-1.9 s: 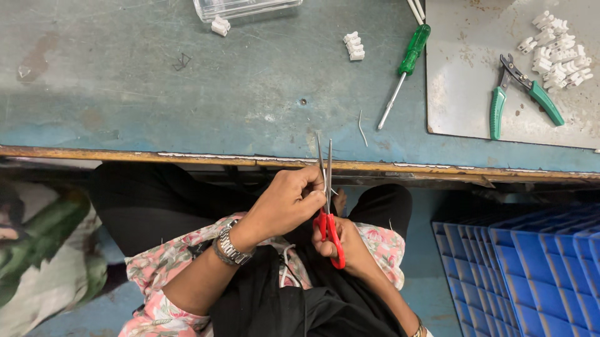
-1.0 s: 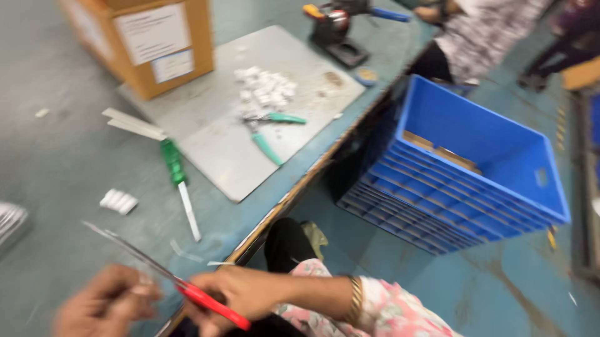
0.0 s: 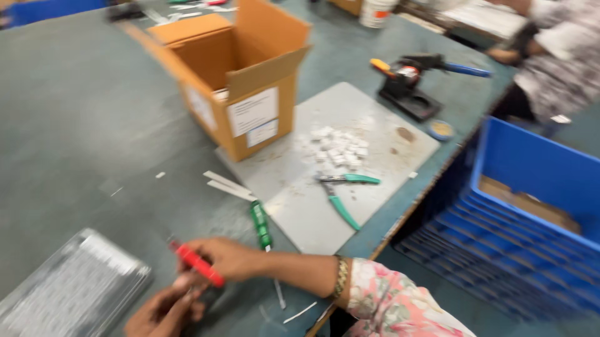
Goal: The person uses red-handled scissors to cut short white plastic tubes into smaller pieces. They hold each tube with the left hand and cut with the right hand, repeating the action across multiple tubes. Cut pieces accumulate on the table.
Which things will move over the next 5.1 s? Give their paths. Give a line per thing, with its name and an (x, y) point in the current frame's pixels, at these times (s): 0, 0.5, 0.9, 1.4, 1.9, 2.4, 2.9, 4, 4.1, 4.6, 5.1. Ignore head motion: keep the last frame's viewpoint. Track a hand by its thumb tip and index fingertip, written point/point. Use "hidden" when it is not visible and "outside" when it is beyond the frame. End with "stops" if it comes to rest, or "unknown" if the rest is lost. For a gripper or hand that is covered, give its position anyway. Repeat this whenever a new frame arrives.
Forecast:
red-handled scissors: (174, 245) (158, 263) (161, 257) (180, 251) (206, 255) (202, 259) (184, 262) (213, 242) (213, 241) (220, 229) (236, 221)
thin white plastic tube: hidden hidden hidden (194, 295) (186, 290) (186, 288) (185, 295) (160, 264) (159, 262) (170, 261) (202, 272)
left hand: (188, 283)/(188, 271) (210, 280)/(210, 272) (201, 286)/(202, 278) (188, 299)/(190, 287) (188, 293)/(188, 284) (181, 293)/(183, 287) (178, 302)/(180, 296) (157, 275)/(160, 273) (157, 274)/(159, 273) (168, 272)/(171, 270) (199, 281)/(200, 278)
right hand: (184, 280)/(181, 272) (179, 291)/(172, 278) (179, 290)/(178, 278) (191, 288)/(190, 275) (193, 294)/(189, 272) (191, 295)/(195, 277) (189, 294)/(186, 274) (219, 271)/(219, 264) (220, 273)/(221, 266) (215, 272)/(214, 255) (210, 269)/(213, 248)

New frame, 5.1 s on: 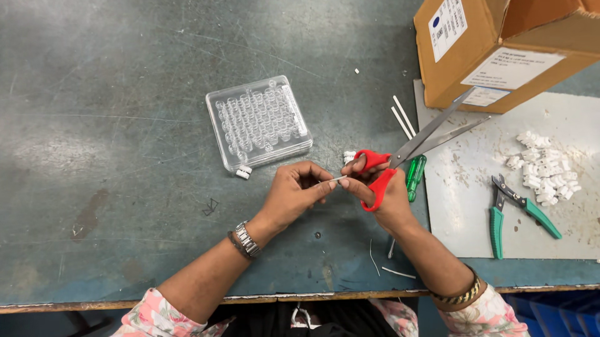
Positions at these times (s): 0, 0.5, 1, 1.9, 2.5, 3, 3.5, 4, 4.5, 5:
red-handled scissors: (392, 163) (391, 165) (391, 162) (340, 176) stops
thin white plastic tube: (337, 180) (337, 181) (337, 181) (316, 147) (313, 151) (309, 154) (313, 157) stops
left hand: (332, 185)/(331, 183) (335, 187)/(333, 185) (330, 186)/(333, 185) (303, 153)/(309, 154) (302, 155)/(306, 158) (300, 156)/(303, 159) (301, 159)/(304, 163) stops
right hand: (343, 182)/(356, 168) (344, 181)/(357, 173) (344, 182)/(356, 174) (339, 219)/(335, 195) (332, 220)/(343, 201) (330, 215)/(348, 206) (333, 220)/(342, 205) (339, 221)/(340, 205) (333, 226)/(337, 202) (336, 221)/(338, 201)

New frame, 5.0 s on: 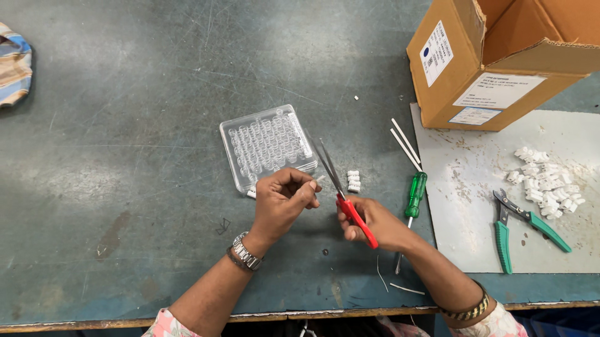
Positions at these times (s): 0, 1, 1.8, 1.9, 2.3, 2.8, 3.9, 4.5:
red-handled scissors: (342, 198) (338, 205) (339, 200) (339, 199) (348, 186) (347, 171) (328, 199) (332, 201)
thin white plastic tube: (319, 179) (320, 187) (323, 183) (323, 182) (324, 180) hidden (377, 278) (377, 278)
left hand: (310, 183)/(313, 184) (316, 188)/(321, 189) (319, 186)/(322, 187) (319, 185)/(322, 187) (320, 184)/(325, 180) (314, 199)/(330, 192) (358, 225)/(353, 179) (357, 224)/(357, 194)
right hand: (343, 240)/(344, 221) (337, 243)/(350, 230) (336, 239)/(350, 226) (338, 234)/(357, 227) (340, 220)/(346, 208) (342, 207)/(352, 172) (343, 214)/(347, 214) (350, 218)/(350, 210)

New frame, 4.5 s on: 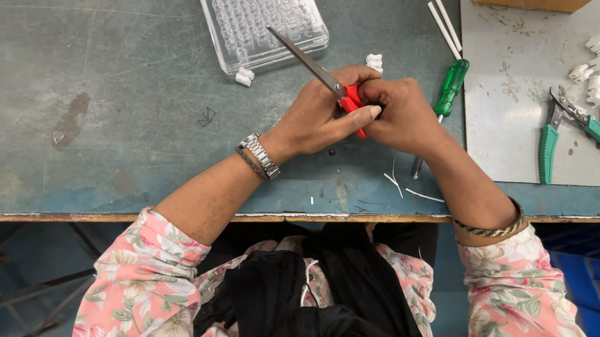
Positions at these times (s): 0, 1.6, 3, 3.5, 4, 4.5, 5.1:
red-handled scissors: (343, 93) outside (379, 245) (367, 276) (364, 280) (366, 280) (368, 253)
small white plastic piece: hidden hidden (287, 218) (315, 210) (323, 215) (323, 213) (349, 194)
right hand: (362, 119)/(363, 109) outside (376, 253)/(362, 254) (382, 329)/(362, 297) (375, 334)/(358, 299) (375, 332)/(359, 299) (375, 302)/(353, 273)

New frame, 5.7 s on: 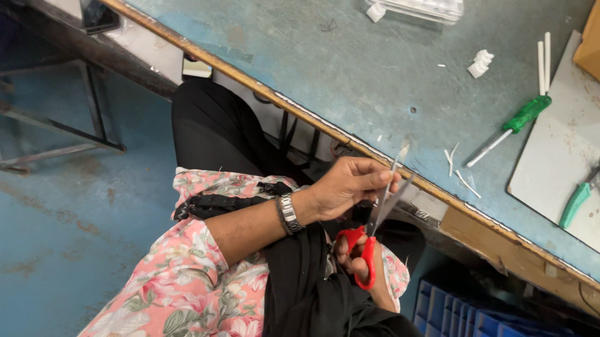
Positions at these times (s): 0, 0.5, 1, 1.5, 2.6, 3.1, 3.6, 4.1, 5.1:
red-handled scissors: (370, 232) (356, 231) (353, 230) (355, 227) (351, 228) (348, 228) (344, 226) stops
small white plastic piece: (392, 174) (381, 172) (376, 173) (373, 170) (371, 171) (367, 172) (362, 171) stops
left hand: (383, 175)/(394, 178) (375, 172)/(386, 176) (370, 172)/(379, 176) (367, 169)/(373, 173) (366, 171)/(366, 176) (363, 170)/(363, 175) (358, 171)/(358, 174) (357, 170)/(353, 173) (356, 170)/(353, 175)
right hand: (361, 266)/(342, 249) (350, 266)/(338, 256) (342, 261)/(335, 257) (351, 263)/(333, 250) (342, 261)/(333, 255) (338, 261)/(333, 257) (332, 256)/(330, 256) (336, 261)/(325, 251) (333, 258)/(324, 252)

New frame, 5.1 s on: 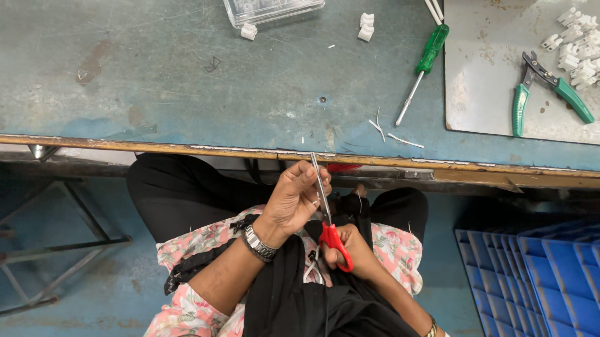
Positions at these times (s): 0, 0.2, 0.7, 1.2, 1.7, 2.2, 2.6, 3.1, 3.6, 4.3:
left hand: (310, 170)/(312, 176) (312, 169)/(311, 174) (314, 173)/(316, 163) (314, 173)/(316, 166) (313, 174)/(315, 168) (315, 175)/(316, 166) (319, 175)/(320, 164) (321, 171)/(323, 167) (318, 168)/(317, 175) (313, 170)/(319, 173)
right hand: (331, 258)/(328, 254) (333, 259)/(329, 258) (336, 261)/(328, 259) (335, 259)/(333, 258) (323, 257)/(330, 255) (340, 260)/(329, 259) (338, 259)/(328, 258) (339, 257)/(327, 257) (344, 253)/(329, 256) (340, 252)/(331, 255)

